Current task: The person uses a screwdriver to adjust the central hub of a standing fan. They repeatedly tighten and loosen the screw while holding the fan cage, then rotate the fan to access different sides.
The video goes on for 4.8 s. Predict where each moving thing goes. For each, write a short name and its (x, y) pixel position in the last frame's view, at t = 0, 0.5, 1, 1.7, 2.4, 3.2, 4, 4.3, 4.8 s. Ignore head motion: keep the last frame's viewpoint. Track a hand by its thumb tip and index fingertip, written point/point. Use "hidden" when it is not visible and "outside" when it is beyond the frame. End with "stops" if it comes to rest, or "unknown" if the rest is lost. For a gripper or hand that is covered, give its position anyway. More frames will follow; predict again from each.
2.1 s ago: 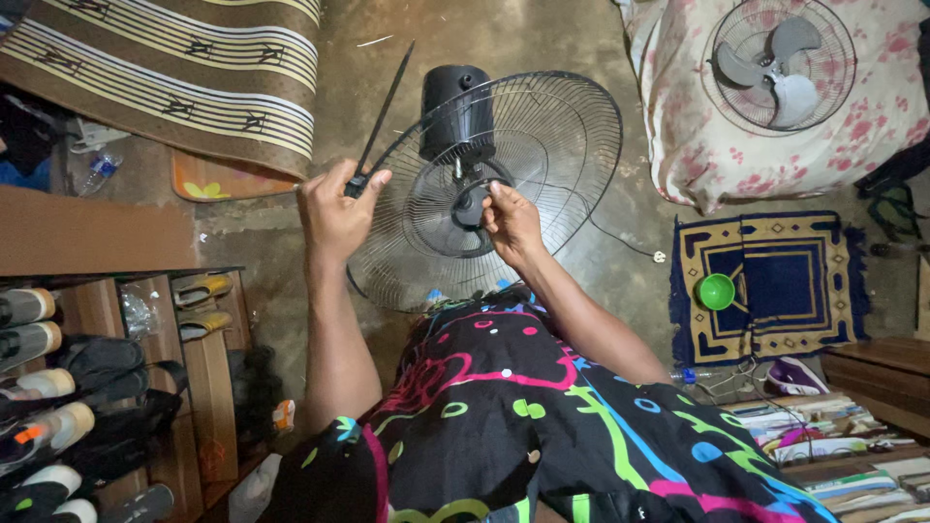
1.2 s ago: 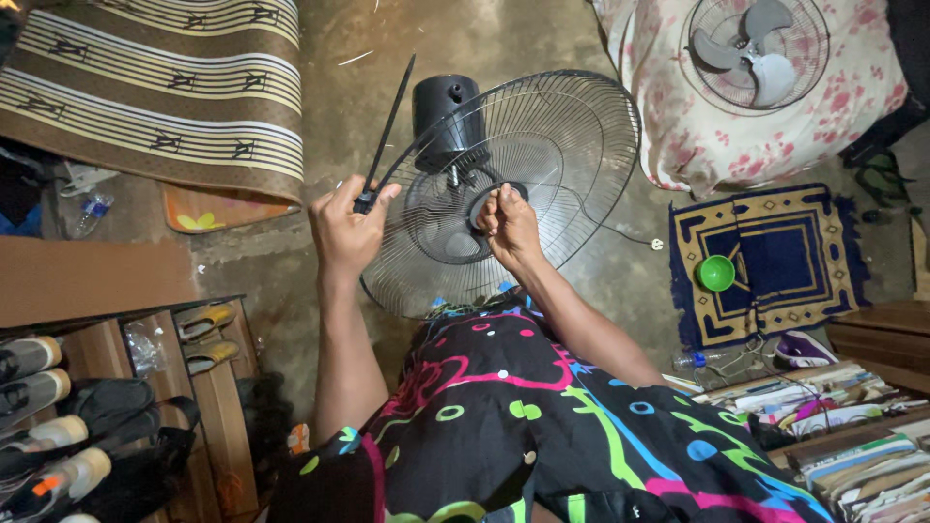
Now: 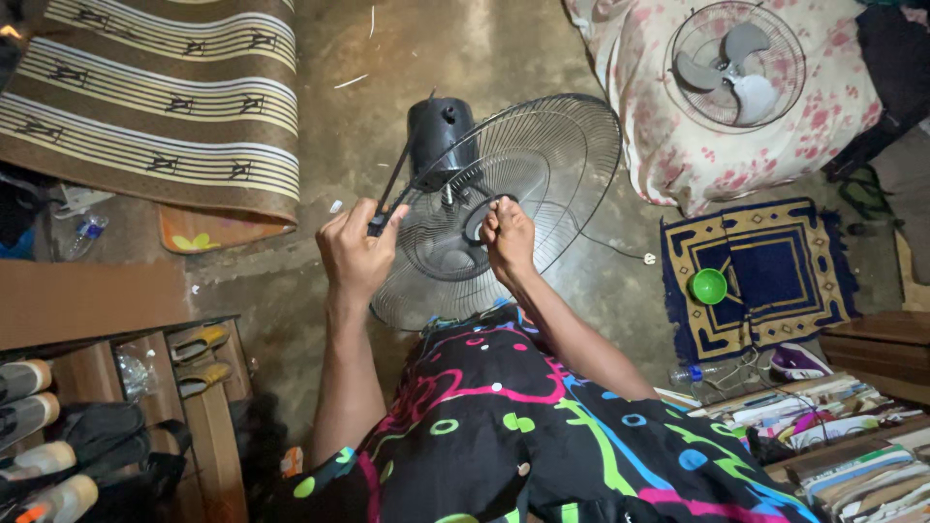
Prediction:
black wire rear fan grille: (494, 212) (509, 209) (514, 206) (516, 207) (511, 202) (467, 202) (471, 175) stops
long black screwdriver: (401, 164) (423, 180) (424, 180) (425, 184) (376, 169) (353, 160) (391, 142) (395, 139) (384, 139)
left hand: (402, 211)/(382, 214) (422, 217)/(403, 228) (424, 218)/(405, 225) (426, 221)/(406, 229) (400, 216)/(378, 232) (375, 210)/(336, 208) (365, 183)/(354, 183) (382, 178)/(360, 177) (382, 185)/(361, 180)
right hand: (506, 200)/(493, 209) (510, 192)/(499, 205) (517, 191)/(510, 205) (520, 192)/(512, 205) (510, 195)/(507, 209) (468, 197)/(465, 205) (469, 177)/(466, 182) stops

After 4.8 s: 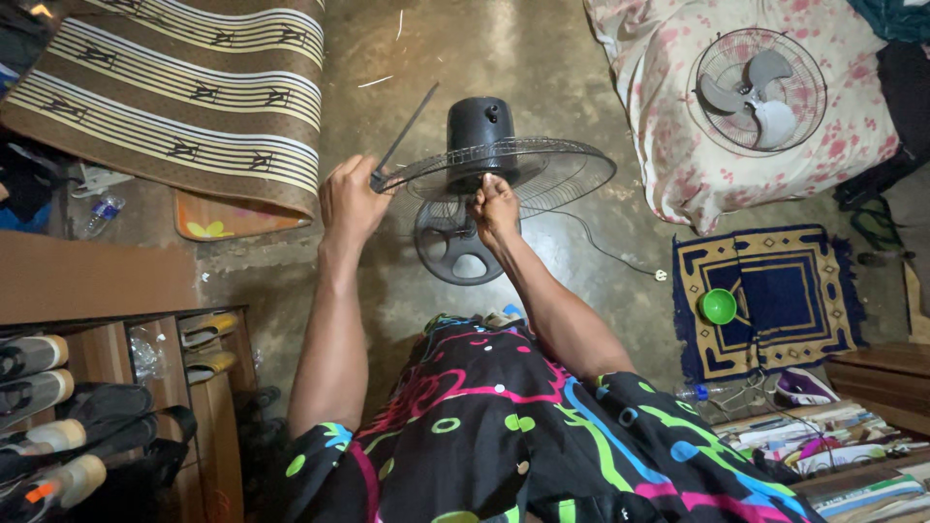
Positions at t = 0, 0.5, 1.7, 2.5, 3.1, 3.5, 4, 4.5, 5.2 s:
black wire rear fan grille: (494, 174) (497, 174) (491, 178) (471, 189) (461, 194) (460, 196) (455, 198) (443, 197) (438, 198)
long black screwdriver: (405, 134) (414, 127) (340, 175) (450, 235) (439, 239) (439, 241) (441, 246) stops
left hand: (400, 179)/(380, 173) (389, 174)/(384, 168) (387, 194)/(354, 205) (445, 262)/(438, 270) (434, 265)/(429, 270) (439, 267)/(430, 269) (444, 274)/(434, 273) (454, 279)/(447, 278) (454, 278)/(455, 266)
right hand: (489, 175)/(483, 180) (493, 174)/(488, 178) (491, 177)/(490, 189) (474, 184)/(472, 195) (465, 189)/(463, 199) (464, 188)/(463, 199) (459, 194)/(456, 204) (445, 203)/(449, 216) (438, 206)/(443, 223)

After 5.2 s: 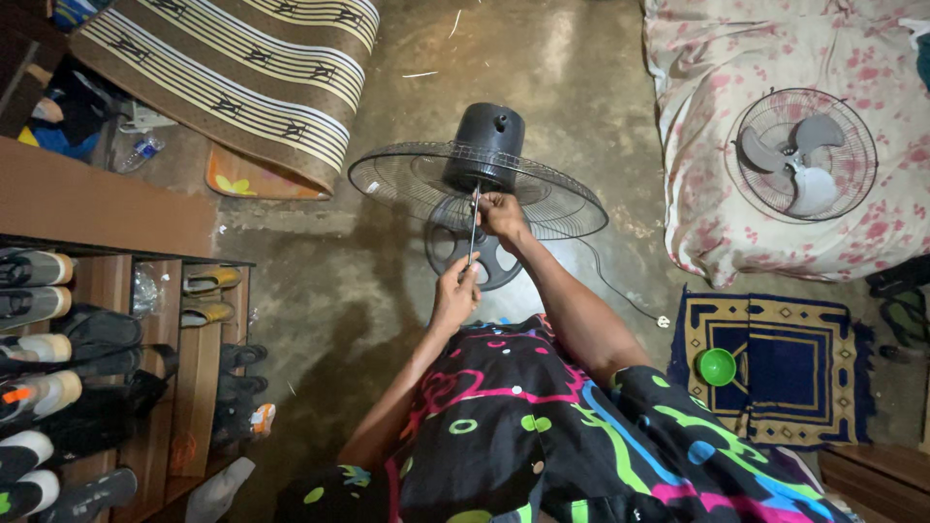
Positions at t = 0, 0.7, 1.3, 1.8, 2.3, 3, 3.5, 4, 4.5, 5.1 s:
black wire rear fan grille: (478, 186) (484, 183) (487, 183) (489, 170) stops
long black screwdriver: (472, 237) (476, 232) (475, 242) (471, 233) (482, 232) (475, 212) (480, 220) (476, 221) (473, 213) (473, 214)
left hand: (478, 268)/(481, 256) (471, 264)/(469, 246) (463, 262)/(478, 247) (460, 253)/(472, 237) (471, 252)/(485, 234) (474, 247)/(469, 226) (475, 255)/(478, 240) (468, 245)/(471, 235) (466, 246)/(459, 228) (465, 246)/(462, 230)
right hand: (476, 194)/(477, 212) (483, 188)/(484, 206) (488, 191)/(485, 204) (562, 209)/(540, 220) (571, 185)/(601, 151) (565, 151)/(581, 154) stops

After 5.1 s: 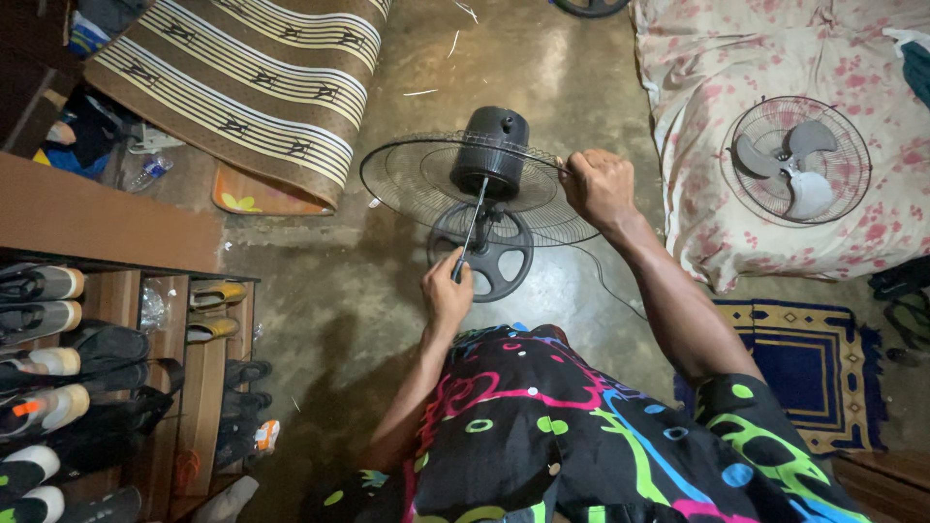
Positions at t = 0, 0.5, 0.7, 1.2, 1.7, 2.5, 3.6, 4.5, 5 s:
black wire rear fan grille: (484, 185) (485, 186) (484, 185) (483, 185) (481, 185) (481, 181) (493, 190) (508, 186) (507, 187)
long black screwdriver: (469, 232) (471, 234) (468, 233) (469, 235) (469, 240) (471, 228) (476, 245) (490, 233) (490, 233)
left hand: (463, 264)/(459, 249) (462, 264)/(463, 250) (465, 266)/(451, 248) (462, 266)/(461, 252) (464, 258)/(456, 244) (470, 248)/(470, 252) (473, 259)/(483, 253) (491, 254)/(488, 244) (493, 255)/(496, 248)
right hand: (561, 171)/(576, 174) (560, 173)/(574, 174) (560, 173)/(574, 172) (560, 175)/(574, 175) (557, 170)/(574, 174) (561, 171)/(575, 172) (497, 205)/(494, 218) (492, 189)/(488, 209) (496, 188)/(490, 208)

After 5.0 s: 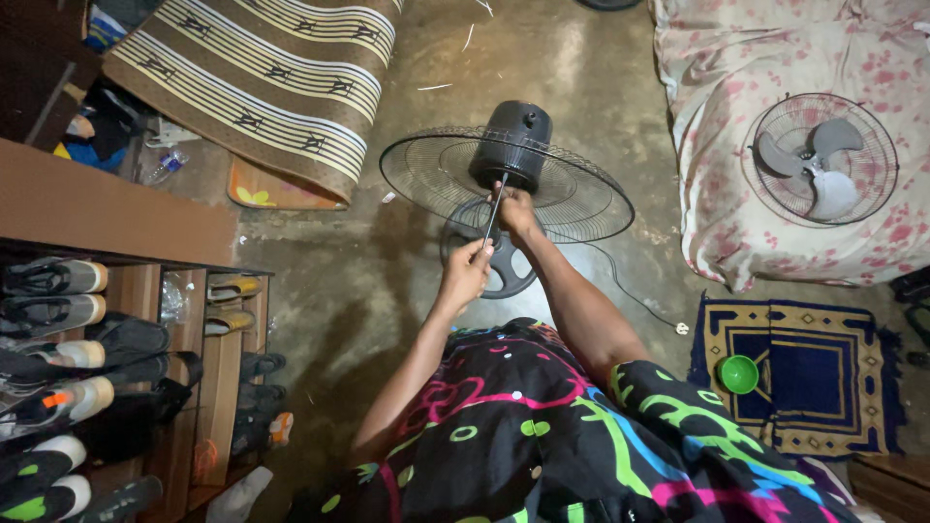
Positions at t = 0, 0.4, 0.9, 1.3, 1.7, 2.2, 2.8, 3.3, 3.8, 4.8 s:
black wire rear fan grille: (506, 182) (506, 181) (505, 181) (507, 180) (507, 188) (527, 156) stops
long black screwdriver: (490, 228) (493, 228) (496, 225) (495, 225) (493, 225) (492, 252) (512, 214) (524, 221) (500, 214) (489, 244)
left hand: (492, 251)/(495, 243) (492, 251)/(499, 244) (501, 253)/(503, 244) (498, 249)/(493, 240) (497, 258)/(501, 252) (491, 286)/(487, 286) (509, 246)/(507, 234) (509, 247)/(511, 236) (496, 231)/(496, 222) (482, 272)/(478, 262)
right hand: (498, 183)/(491, 203) (497, 182)/(492, 202) (494, 183)/(490, 202) (495, 183)/(493, 203) (491, 182)/(490, 203) (525, 211)/(517, 219) (528, 229)/(514, 228) (520, 239)/(502, 230) (522, 228)/(509, 229) (531, 204)/(534, 205)

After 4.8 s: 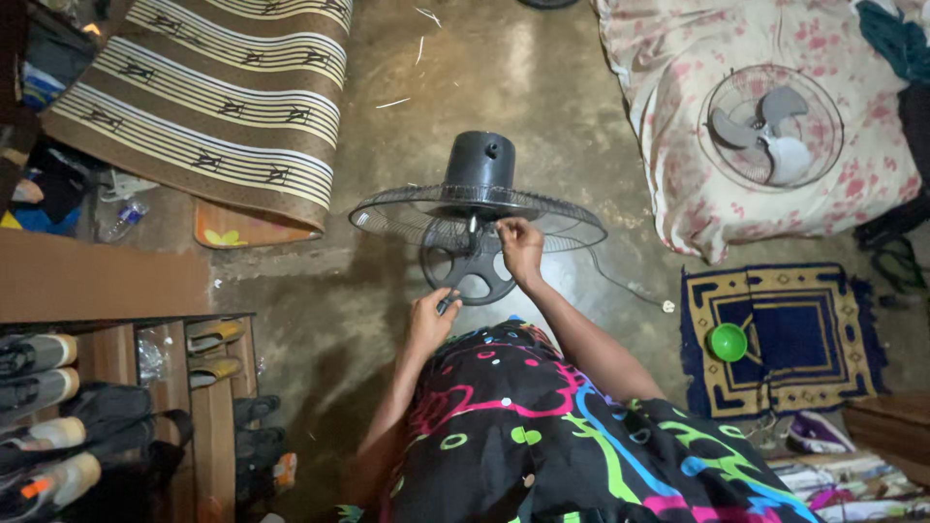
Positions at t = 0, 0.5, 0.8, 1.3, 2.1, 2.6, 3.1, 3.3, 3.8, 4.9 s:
black wire rear fan grille: (477, 216) (477, 216) (477, 216) (477, 216) (532, 216) stops
long black screwdriver: (462, 273) (462, 274) (470, 273) (431, 282) (395, 172) (396, 171) (396, 170) (395, 170) stops
left hand: (459, 302)/(454, 291) (453, 306)/(449, 297) (459, 306)/(455, 295) (447, 287)/(436, 284) (400, 212)/(395, 206) (401, 211)/(397, 207) (401, 210)/(397, 206) (400, 211)/(396, 206) stops
right hand: (499, 226)/(501, 227) (527, 213)/(531, 215) (536, 214)/(539, 216) (541, 212)/(546, 216) (541, 217)/(545, 219) (544, 214)/(549, 215) (546, 214)/(552, 217) (546, 215)/(549, 218) (542, 217)/(541, 220) (544, 216)/(551, 219)

